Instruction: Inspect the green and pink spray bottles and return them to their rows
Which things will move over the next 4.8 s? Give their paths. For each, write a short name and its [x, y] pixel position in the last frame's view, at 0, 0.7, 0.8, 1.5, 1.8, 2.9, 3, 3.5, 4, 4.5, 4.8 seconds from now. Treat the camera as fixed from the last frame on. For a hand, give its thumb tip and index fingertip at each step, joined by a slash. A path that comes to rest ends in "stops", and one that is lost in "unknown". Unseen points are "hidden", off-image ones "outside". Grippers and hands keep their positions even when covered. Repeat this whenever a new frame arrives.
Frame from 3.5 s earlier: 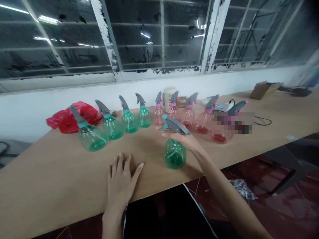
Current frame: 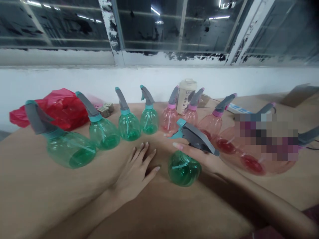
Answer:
green spray bottle: [186, 161] [196, 163] [195, 163] [195, 161] [195, 163] [196, 164] [196, 164] [195, 163] [198, 166] [195, 164] [194, 164]
right hand: [175, 147]/[169, 137] [186, 147]/[184, 147] [185, 148]/[186, 150] [183, 150]/[180, 140] [182, 147]/[188, 150] [189, 146]/[184, 148] [187, 147]/[181, 146] [186, 150]/[180, 140] [189, 151]/[185, 154] [184, 149]/[179, 146] [185, 149]/[178, 142]

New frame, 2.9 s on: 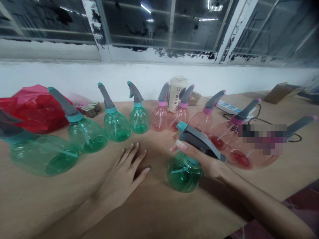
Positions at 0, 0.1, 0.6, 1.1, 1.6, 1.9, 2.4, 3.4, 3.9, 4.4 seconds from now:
green spray bottle: [186, 165] [186, 165] [184, 164] [188, 167] [184, 164] [184, 164] [187, 166] [180, 164] [149, 172] [130, 175]
right hand: [178, 145]/[174, 148] [176, 147]/[170, 146] [175, 151]/[169, 140] [178, 151]/[175, 154] [173, 149]/[168, 146] [174, 149]/[168, 142] [179, 146]/[174, 147] [171, 148]/[167, 139] [132, 155]/[131, 144] [106, 160]/[108, 149]

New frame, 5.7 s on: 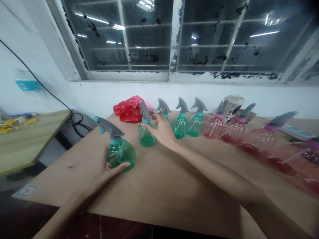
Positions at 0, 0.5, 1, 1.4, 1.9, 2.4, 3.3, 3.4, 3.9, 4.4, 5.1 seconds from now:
green spray bottle: [119, 149] [122, 140] stops
green spray bottle: [147, 130] [148, 134] [180, 151] [204, 165] [224, 158] [215, 144] [217, 144] [217, 144] [218, 143] stops
left hand: [129, 159]/[121, 141] [131, 150]/[126, 138] [103, 153]/[95, 140] [213, 192]/[201, 156] [233, 179]/[221, 151] [211, 168]/[200, 146] [201, 162]/[197, 147] stops
right hand: [143, 125]/[150, 116] [141, 130]/[148, 122] [177, 150]/[178, 142] [212, 164]/[208, 151] [229, 140]/[222, 129] [216, 131]/[207, 123] [215, 129]/[209, 123] [214, 127]/[208, 124] [214, 127]/[210, 121] [217, 124]/[213, 124] [216, 127]/[209, 118]

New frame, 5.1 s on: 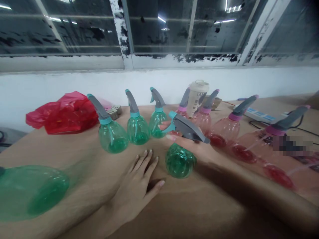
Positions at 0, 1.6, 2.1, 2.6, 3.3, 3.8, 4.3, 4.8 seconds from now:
right hand: [169, 139]/[162, 124] [167, 143]/[168, 143] unknown

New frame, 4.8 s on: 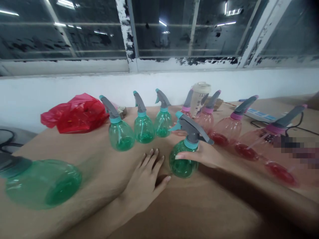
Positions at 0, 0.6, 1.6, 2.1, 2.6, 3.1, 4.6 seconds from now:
green spray bottle: [185, 152] [170, 154] [87, 155] [85, 150] [84, 147] stops
green spray bottle: [120, 130] [120, 130] [120, 130] [120, 130] [120, 130] [120, 138] [188, 153]
left hand: [168, 178]/[163, 158] [193, 234]/[188, 211] outside/[196, 221] outside/[193, 220] outside/[191, 220] outside/[191, 220] [168, 184]/[169, 168]
right hand: [176, 159]/[173, 139] [165, 169]/[169, 145] [59, 181]/[82, 141] [58, 172]/[83, 133] [114, 135]/[127, 124] [105, 142]/[121, 129] [180, 136]/[171, 121]

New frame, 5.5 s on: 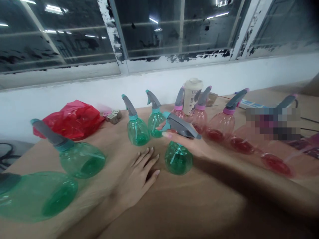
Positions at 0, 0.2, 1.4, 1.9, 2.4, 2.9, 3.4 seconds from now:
right hand: [165, 135]/[160, 131] [165, 134]/[163, 131] [167, 136]/[171, 137] [168, 138]/[164, 131] [167, 136]/[166, 134] [168, 136]/[166, 131] [169, 135]/[167, 130]

